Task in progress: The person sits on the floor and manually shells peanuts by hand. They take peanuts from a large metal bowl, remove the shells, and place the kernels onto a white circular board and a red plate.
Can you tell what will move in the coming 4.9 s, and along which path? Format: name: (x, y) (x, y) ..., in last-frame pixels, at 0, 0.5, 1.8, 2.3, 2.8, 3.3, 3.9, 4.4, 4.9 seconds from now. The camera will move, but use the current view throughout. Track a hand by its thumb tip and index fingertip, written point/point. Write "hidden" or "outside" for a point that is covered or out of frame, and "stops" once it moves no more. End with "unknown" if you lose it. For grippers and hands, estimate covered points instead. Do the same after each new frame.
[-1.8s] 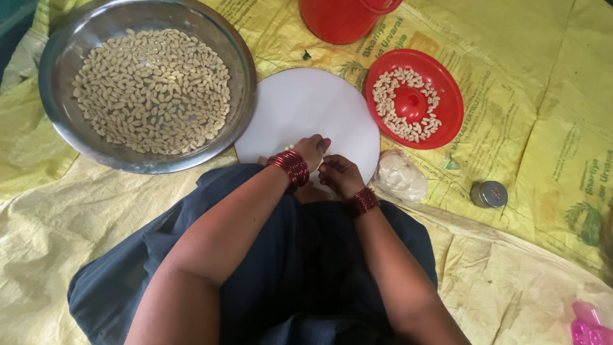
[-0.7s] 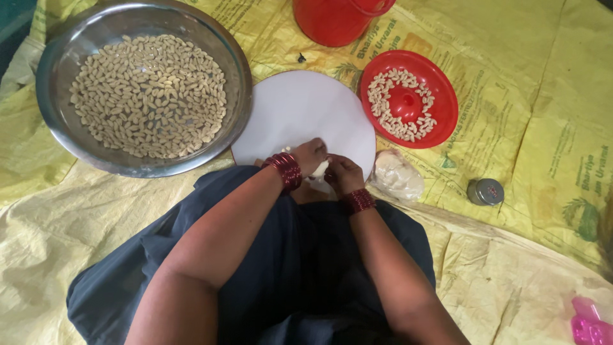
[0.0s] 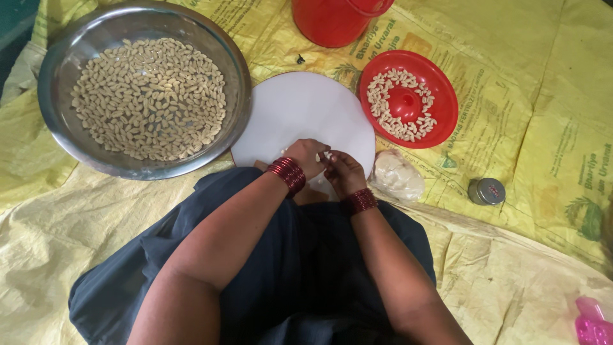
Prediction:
small strip of pale dough: (324, 156) (327, 155) (315, 167) (312, 166) (308, 157) (305, 153) (307, 155) (316, 159) (318, 160)
left hand: (326, 159)/(329, 149) (326, 156)/(326, 152) (330, 153)/(325, 160) (324, 157)/(318, 160) (311, 135)/(310, 151) (308, 136)/(304, 140) (312, 143)/(310, 144) (319, 167)/(315, 143) (321, 164)/(318, 148)
right hand: (333, 158)/(331, 156) (333, 158)/(336, 154) (325, 165)/(327, 151) (322, 166)/(325, 153) (354, 152)/(348, 153) (329, 169)/(330, 165) (329, 167)/(329, 161) (321, 164)/(319, 162) (326, 163)/(325, 158)

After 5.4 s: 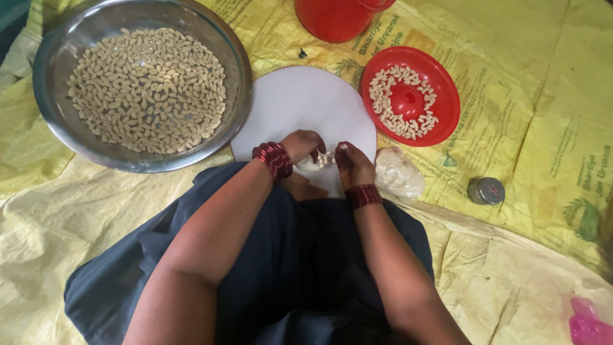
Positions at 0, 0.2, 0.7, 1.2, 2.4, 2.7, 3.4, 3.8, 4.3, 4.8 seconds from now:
small strip of pale dough: (307, 165) (320, 158) (314, 167) (311, 169) (302, 157) (310, 158) (315, 170) (324, 156) (325, 154) (321, 161)
left hand: (321, 141)/(326, 152) (328, 142)/(324, 140) (327, 149)/(322, 152) (329, 152)/(320, 154) (322, 137)/(311, 140) (320, 133)/(316, 143) (333, 158)/(332, 157) (327, 158)/(329, 145) (321, 155)/(324, 151) (325, 151)/(328, 146)
right hand: (350, 150)/(345, 143) (341, 149)/(339, 142) (325, 159)/(327, 141) (327, 154)/(327, 152) (341, 152)/(339, 155) (338, 148)/(325, 158) (341, 151)/(338, 147) (334, 157)/(332, 153) stops

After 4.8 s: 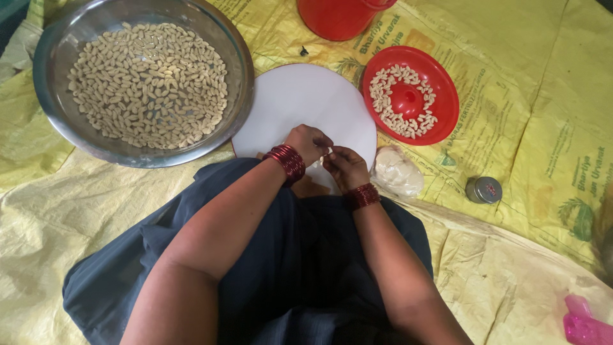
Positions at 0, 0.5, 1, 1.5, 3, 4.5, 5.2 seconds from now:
small strip of pale dough: (321, 159) (327, 157) (306, 168) (302, 165) (328, 183) (324, 159) (319, 163)
left hand: (325, 149)/(329, 144) (334, 148)/(335, 145) (325, 152)/(317, 156) (319, 131)/(312, 143) (328, 175)/(337, 171) (333, 151)/(333, 145) (332, 148)/(332, 149)
right hand: (333, 156)/(333, 149) (339, 155)/(341, 149) (323, 158)/(325, 151) (357, 145)/(351, 147) (342, 146)/(339, 146) (334, 153)/(335, 149) (334, 156)/(336, 143)

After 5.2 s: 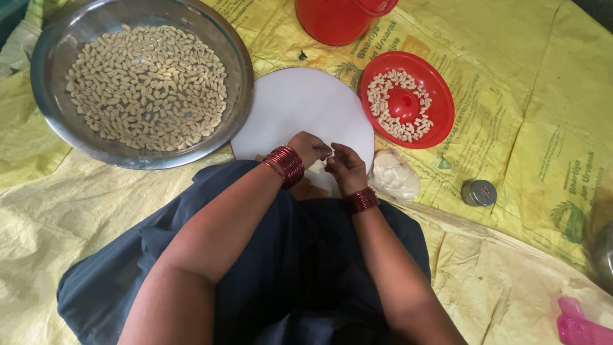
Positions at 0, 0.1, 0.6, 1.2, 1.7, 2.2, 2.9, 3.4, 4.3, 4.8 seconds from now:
small strip of pale dough: (316, 167) (313, 168) (306, 169) (297, 162) (302, 161) (307, 159) (319, 153) (310, 175) (305, 169) (305, 174)
left hand: (329, 152)/(328, 152) (328, 152)/(326, 156) (321, 157)/(313, 161) (309, 133)/(306, 149) (314, 162)/(299, 153) (316, 139)/(307, 138) (324, 159)/(322, 147) (327, 167)/(323, 163) (321, 155)/(314, 159) (319, 161)/(320, 166)
right hand: (331, 160)/(332, 146) (328, 160)/(328, 147) (321, 160)/(322, 152) (375, 146)/(360, 153) (327, 155)/(329, 152) (332, 152)/(327, 151) (324, 157)/(323, 156) (339, 152)/(337, 146) (321, 158)/(321, 153) (342, 149)/(340, 143)

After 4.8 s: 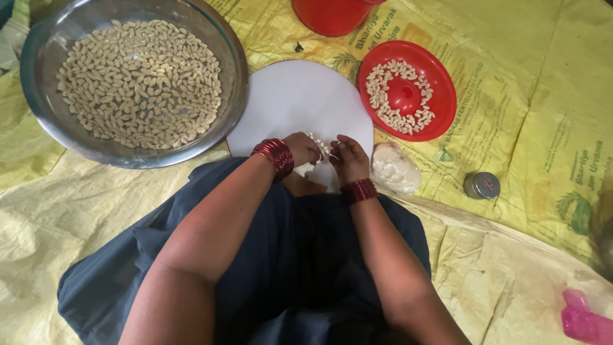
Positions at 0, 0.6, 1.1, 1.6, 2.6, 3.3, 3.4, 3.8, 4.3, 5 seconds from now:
small strip of pale dough: (304, 169) (303, 163) (296, 154) (301, 156) (302, 157) (303, 162) (301, 157) stops
left hand: (318, 155)/(319, 160) (314, 145)/(315, 147) (303, 131)/(304, 128) (314, 143)/(310, 144) (313, 142)/(315, 141) (314, 148)/(309, 152) (313, 138)/(308, 144) (308, 138)/(311, 135) (311, 126)/(308, 139) (315, 145)/(302, 142)
right hand: (341, 143)/(339, 137) (342, 141)/(336, 135) (338, 142)/(336, 143) (332, 145)/(329, 136) (325, 149)/(322, 139) (318, 151)/(318, 149) (331, 145)/(327, 145) (346, 140)/(345, 133) (345, 137)/(335, 144) (333, 142)/(333, 140)

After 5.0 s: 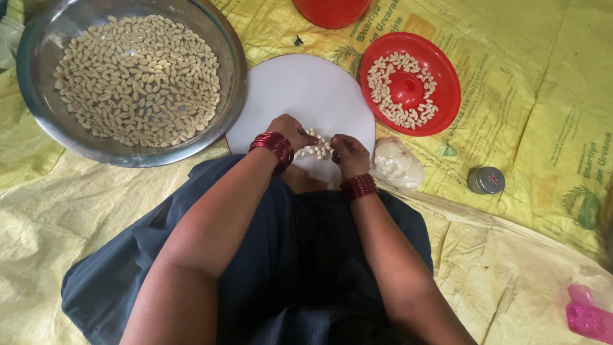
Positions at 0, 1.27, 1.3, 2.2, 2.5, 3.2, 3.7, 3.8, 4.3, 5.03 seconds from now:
small strip of pale dough: (301, 151) (313, 148) (313, 148) (308, 159) (315, 154) (302, 159) (304, 163) (300, 160) (298, 154) (303, 150)
left hand: (316, 143)/(303, 140) (320, 122)/(316, 122) (319, 121)/(315, 122) (318, 133)/(316, 136) (317, 146)/(317, 143) (321, 145)/(316, 151) (322, 143)/(316, 149) (316, 130)/(311, 141) (312, 148)/(305, 140) (306, 127)/(307, 123)
right hand: (334, 139)/(333, 138) (323, 149)/(319, 149) (325, 147)/(320, 150) (323, 150)/(324, 145) (327, 149)/(323, 144) (319, 153)/(317, 138) (325, 145)/(322, 144) (339, 141)/(331, 142) (334, 142)/(338, 137) (332, 141)/(325, 142)

